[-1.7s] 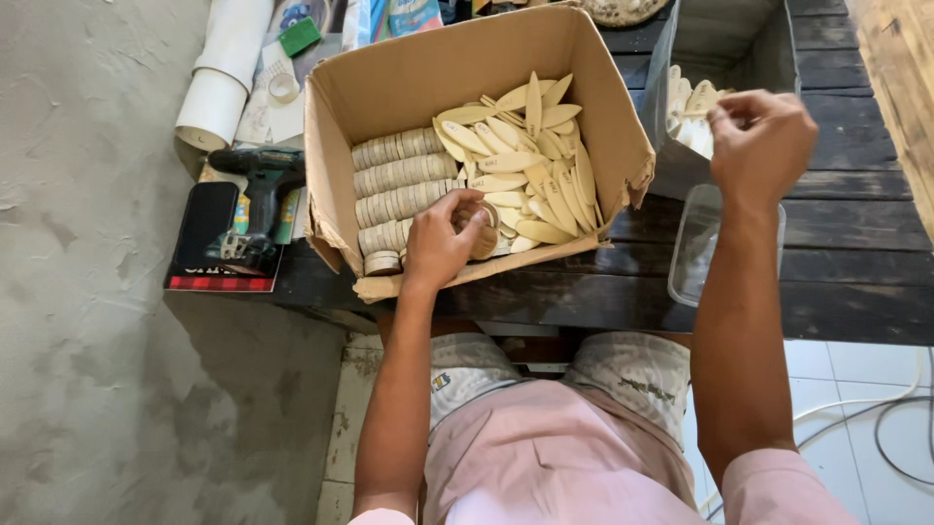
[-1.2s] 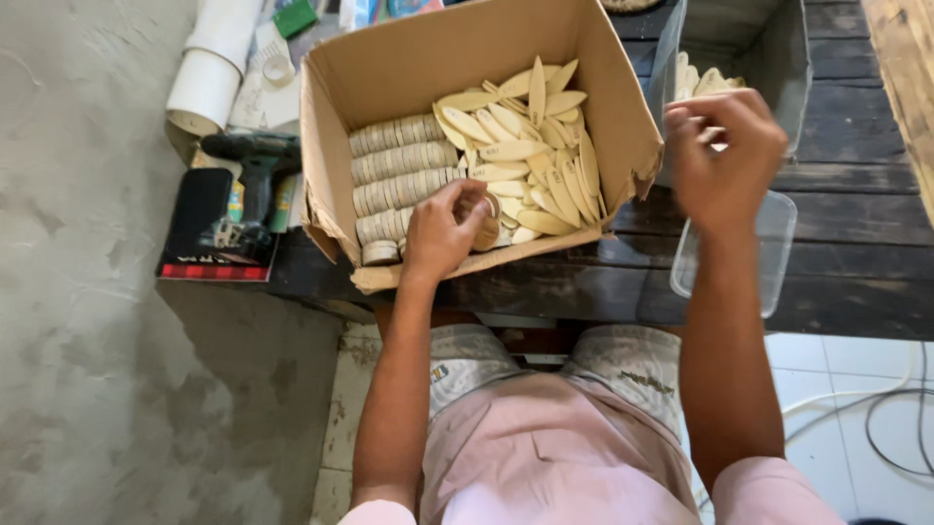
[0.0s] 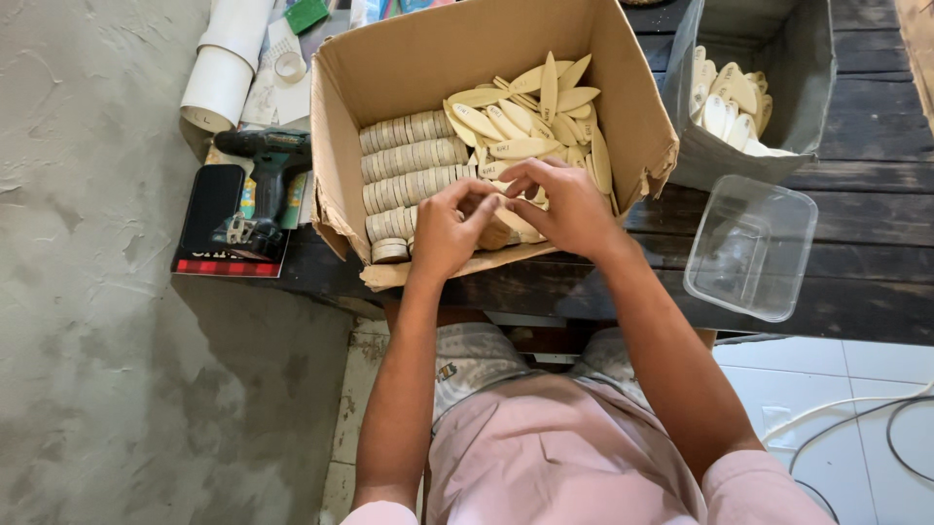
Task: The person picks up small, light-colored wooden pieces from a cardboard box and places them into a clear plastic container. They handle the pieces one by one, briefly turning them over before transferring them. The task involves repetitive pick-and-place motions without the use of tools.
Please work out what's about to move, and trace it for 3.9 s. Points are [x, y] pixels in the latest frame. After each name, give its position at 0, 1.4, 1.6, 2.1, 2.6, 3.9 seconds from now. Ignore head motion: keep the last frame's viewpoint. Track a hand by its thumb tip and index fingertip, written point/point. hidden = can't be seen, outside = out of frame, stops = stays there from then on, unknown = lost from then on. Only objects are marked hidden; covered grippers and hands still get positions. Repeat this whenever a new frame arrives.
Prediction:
pale surfboard-shaped wooden piece: [509, 209] [516, 183] [516, 182] [516, 182] [516, 184] [509, 180]
left hand: [499, 202]/[500, 193] [489, 209]/[487, 179] [489, 208]/[487, 180] [489, 209]/[489, 179] [487, 206]/[491, 171] [485, 200]/[482, 160]
right hand: [510, 205]/[504, 182] [540, 188]/[537, 167] [539, 186]/[538, 166] [539, 187]/[539, 167] [531, 197]/[534, 178] [540, 184]/[544, 180]

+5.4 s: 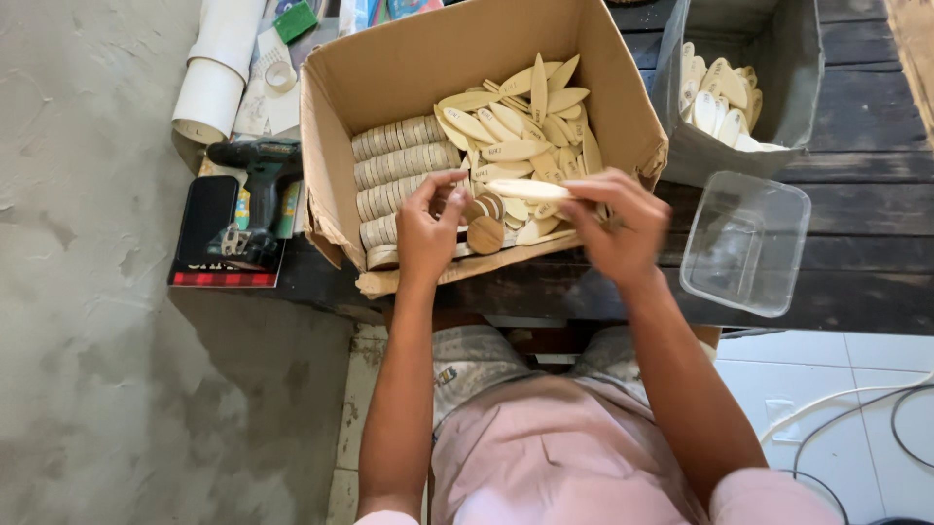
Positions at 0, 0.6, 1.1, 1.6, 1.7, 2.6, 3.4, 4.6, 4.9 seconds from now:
pale surfboard-shaped wooden piece: [528, 190] [718, 114] hidden hidden hidden hidden hidden hidden hidden
pale surfboard-shaped wooden piece: hidden hidden hidden hidden hidden [510, 208] [488, 199] stops
left hand: [458, 193]/[464, 175] [465, 194]/[476, 189] [467, 197]/[476, 192] [470, 204]/[477, 194] [472, 203]/[479, 193] [495, 216]/[499, 206] [455, 198]/[458, 176] [456, 197]/[458, 179] [456, 199]/[456, 188]
right hand: [555, 198]/[560, 188] [719, 115]/[727, 114] [685, 125]/[681, 124] [548, 221]/[531, 207] [550, 220]/[536, 212] [496, 215]/[496, 202] [499, 214]/[496, 205] [502, 213]/[513, 210] [515, 202]/[524, 198]

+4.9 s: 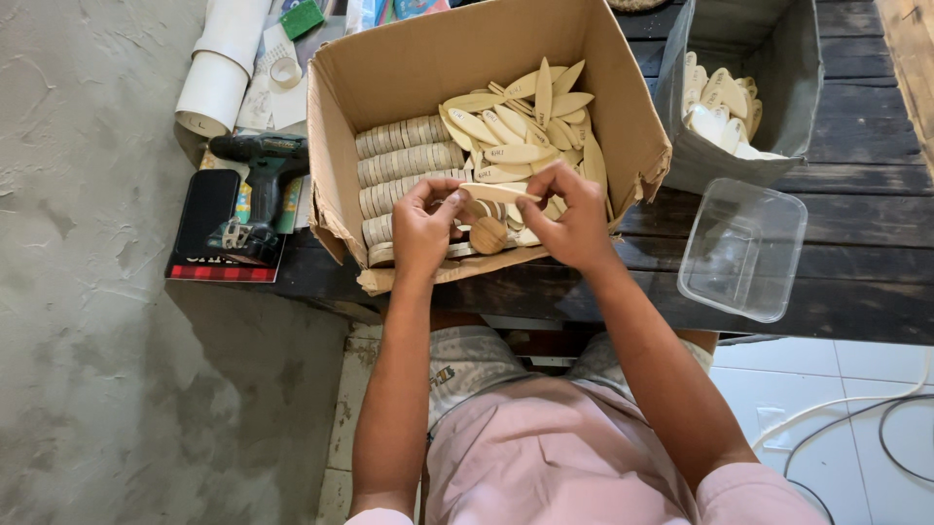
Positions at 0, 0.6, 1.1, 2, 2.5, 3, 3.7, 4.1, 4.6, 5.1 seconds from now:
pale surfboard-shaped wooden piece: [499, 193] [497, 188] [521, 178] [705, 121] hidden hidden hidden hidden hidden hidden
pale surfboard-shaped wooden piece: hidden hidden hidden hidden hidden hidden [512, 219] [488, 198] [489, 204] [491, 192]
left hand: [463, 196]/[463, 184] [468, 191]/[464, 180] [461, 192]/[462, 172] [479, 193]/[478, 181] [467, 195]/[470, 176] [467, 194]/[470, 178] [506, 222]/[506, 206] [465, 198]/[473, 179] [464, 205]/[471, 172] [463, 195]/[468, 172]
right hand: [522, 200]/[531, 196] [523, 190]/[531, 189] [557, 181]/[560, 175] [712, 126]/[720, 122] [552, 179]/[553, 173] [552, 211]/[542, 186] [502, 203]/[499, 186] [507, 219]/[506, 203] [496, 238]/[501, 219] [512, 209]/[519, 205]

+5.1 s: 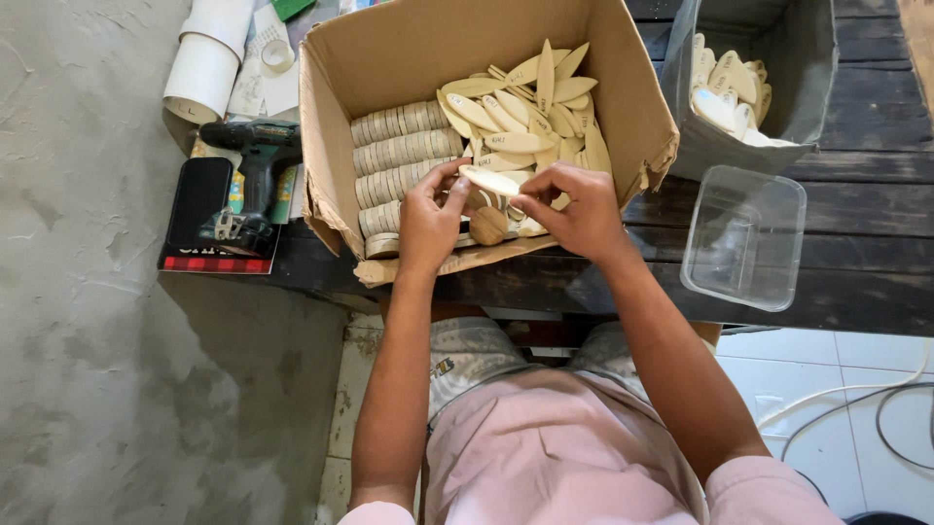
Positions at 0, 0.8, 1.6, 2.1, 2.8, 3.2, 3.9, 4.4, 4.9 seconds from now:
pale surfboard-shaped wooden piece: [492, 181] [487, 191] [493, 186] [694, 73] [715, 107] hidden hidden hidden hidden
left hand: [462, 184]/[469, 160] [464, 179]/[469, 175] [464, 173]/[466, 195] [462, 174]/[469, 183] [467, 175]/[474, 186] [466, 176]/[472, 188] [470, 183]/[475, 187] [474, 191]/[467, 162] [488, 208]/[494, 171]
right hand: [514, 198]/[521, 194] [510, 220]/[502, 212] [519, 189]/[511, 184] [729, 105]/[727, 108] [729, 109]/[734, 107] [642, 127]/[634, 126] [542, 164]/[539, 153] [535, 181]/[526, 171] [547, 176]/[541, 168]

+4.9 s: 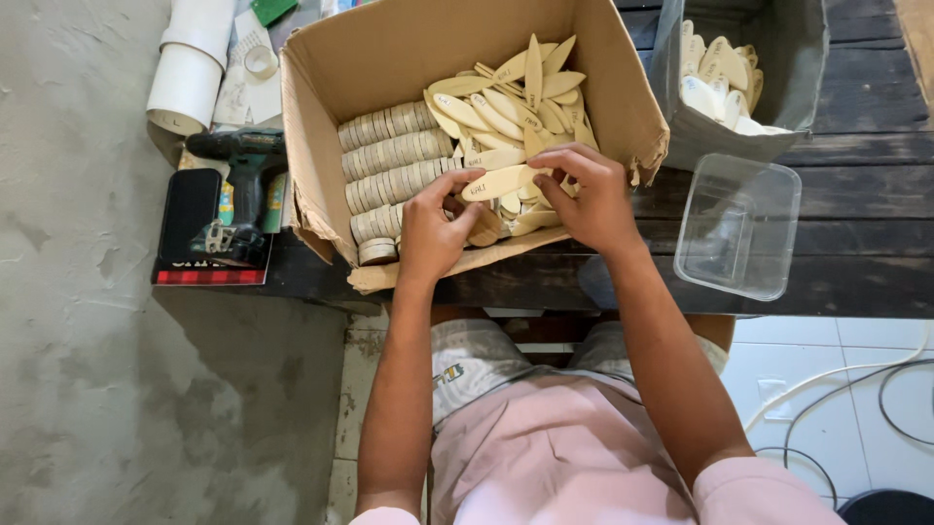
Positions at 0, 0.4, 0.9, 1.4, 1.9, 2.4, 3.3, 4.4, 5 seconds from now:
pale surfboard-shaped wooden piece: [499, 182] [501, 185] [497, 185] [502, 184] [497, 195] [495, 187] [496, 191] [507, 180] [735, 53]
left hand: [480, 208]/[483, 171] [480, 211]/[484, 178] [476, 208]/[474, 171] [477, 207]/[477, 170] [471, 206]/[478, 175] [474, 202]/[469, 163] [471, 195]/[473, 163] [471, 194]/[473, 188] [476, 188]/[472, 180]
right hand: [537, 174]/[530, 166] [536, 186]/[526, 170] [531, 198]/[527, 179] [535, 192]/[532, 180] [531, 207]/[532, 203] [520, 210]/[522, 202] [519, 209]/[519, 203] [539, 182]/[537, 167] [751, 54]/[761, 61]

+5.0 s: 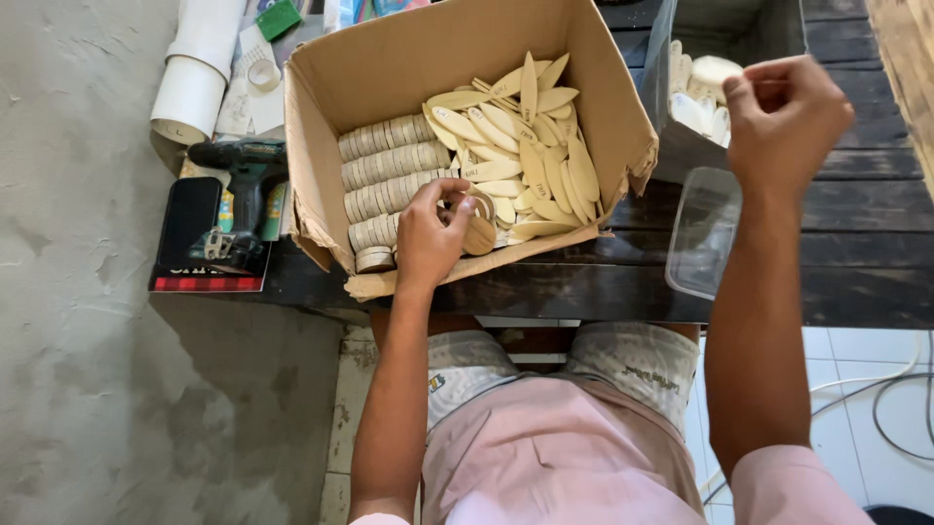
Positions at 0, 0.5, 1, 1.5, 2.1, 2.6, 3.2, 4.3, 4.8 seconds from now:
pale surfboard-shaped wooden piece: [718, 71] [681, 105] hidden hidden hidden hidden hidden hidden hidden
pale surfboard-shaped wooden piece: hidden hidden hidden [492, 209] [498, 196] [497, 192] [485, 216] [670, 63] [679, 99]
left hand: [471, 198]/[467, 190] [472, 201]/[469, 195] [473, 203]/[471, 194] [499, 217]/[496, 198] [470, 215]/[477, 190] [474, 216]/[476, 187] [459, 202]/[470, 179] [466, 202]/[473, 184] [472, 202]/[479, 196]
right hand: [733, 73]/[742, 79] [684, 106]/[689, 116] [525, 230]/[520, 209] [496, 210]/[497, 206] [521, 212]/[514, 190] [525, 200]/[514, 179] [497, 240]/[507, 228] [687, 105]/[691, 99] [678, 105]/[682, 97]

